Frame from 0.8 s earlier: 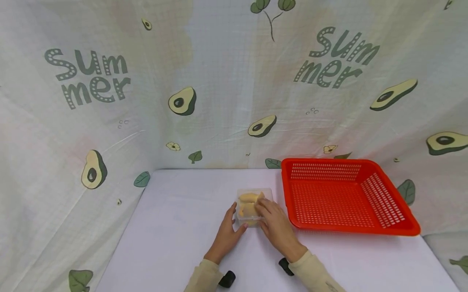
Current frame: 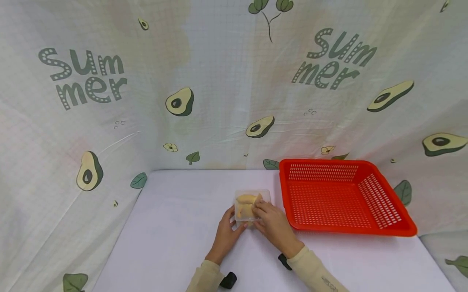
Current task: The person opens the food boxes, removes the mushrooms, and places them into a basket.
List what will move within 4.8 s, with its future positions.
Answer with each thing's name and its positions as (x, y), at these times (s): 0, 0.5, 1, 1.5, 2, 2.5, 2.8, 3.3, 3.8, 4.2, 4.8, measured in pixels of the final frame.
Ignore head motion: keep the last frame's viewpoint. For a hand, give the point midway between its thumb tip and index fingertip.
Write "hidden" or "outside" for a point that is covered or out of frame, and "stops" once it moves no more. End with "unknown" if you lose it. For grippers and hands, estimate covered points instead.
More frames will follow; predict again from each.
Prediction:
right hand: (254, 220) (250, 224) (250, 222) (251, 221) (251, 220) (258, 192) (260, 183) (260, 184) (258, 190) (250, 213) (247, 218)

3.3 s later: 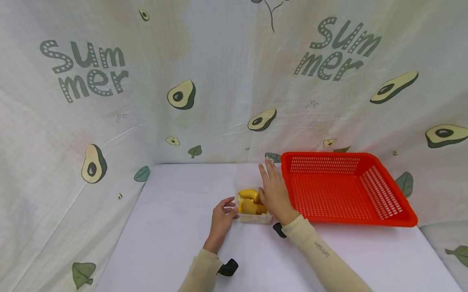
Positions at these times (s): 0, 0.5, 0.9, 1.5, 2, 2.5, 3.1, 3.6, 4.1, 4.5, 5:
large mushroom with brown cap: (252, 208) (252, 208) (252, 208) (249, 208) (247, 206) (261, 194) (302, 185) (321, 184) (330, 187) (340, 212) (340, 212)
right hand: (262, 178) (260, 183) (252, 205) (249, 211) (248, 207) (262, 197) (304, 188) (324, 186) (331, 186) (318, 188) (267, 202)

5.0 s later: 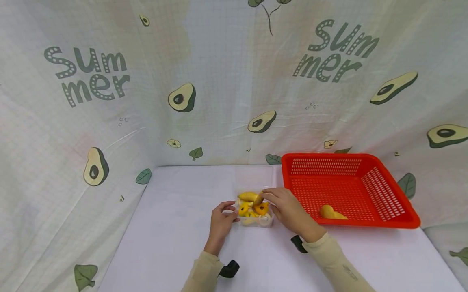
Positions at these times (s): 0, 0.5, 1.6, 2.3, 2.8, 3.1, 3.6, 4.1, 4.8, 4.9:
large mushroom with thick yellow stem: (252, 197) (251, 196) (272, 189) (312, 185) (310, 205) stops
right hand: (267, 204) (258, 208) (282, 203) (323, 200) (328, 201) (304, 206) (265, 212) (249, 214) (245, 215) (245, 215)

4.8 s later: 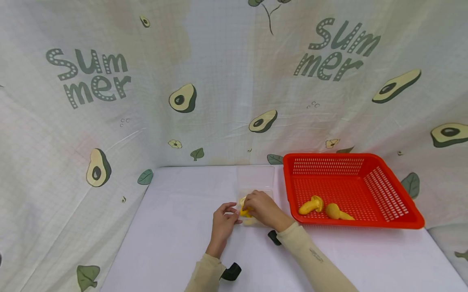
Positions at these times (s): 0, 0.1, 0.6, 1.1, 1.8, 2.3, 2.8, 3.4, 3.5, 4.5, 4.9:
small yellow chanterelle mushroom: (246, 212) (245, 212) (245, 207) (260, 196) (309, 191) (328, 195) (341, 198) (351, 202) (351, 203) (354, 209) (354, 209)
right hand: (247, 216) (246, 215) (246, 208) (266, 198) (318, 191) (335, 194) (349, 195) (356, 197) (349, 197) (269, 210) (264, 211)

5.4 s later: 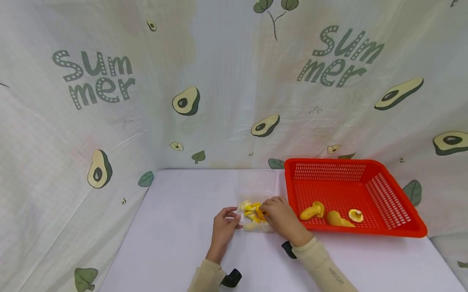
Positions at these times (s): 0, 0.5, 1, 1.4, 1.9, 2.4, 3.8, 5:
small yellow chanterelle mushroom: (261, 213) (261, 213) (261, 214) (262, 211) (277, 199) (307, 192) (331, 188) (331, 188)
right hand: (263, 217) (262, 217) (261, 218) (264, 216) (281, 212) (315, 204) (280, 214) (268, 226)

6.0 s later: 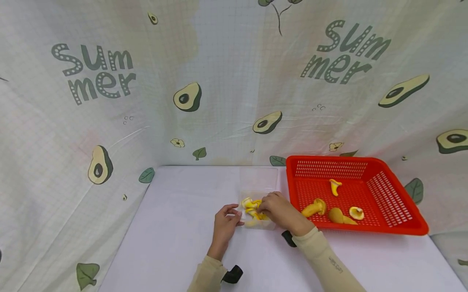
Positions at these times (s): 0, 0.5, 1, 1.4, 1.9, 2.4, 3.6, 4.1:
small yellow mushroom with pale gills: (263, 217) (263, 216) (261, 216) (264, 212) (292, 197) (305, 202) stops
right hand: (261, 217) (262, 218) (263, 219) (264, 210) (298, 195) (321, 190) (258, 212) (255, 213)

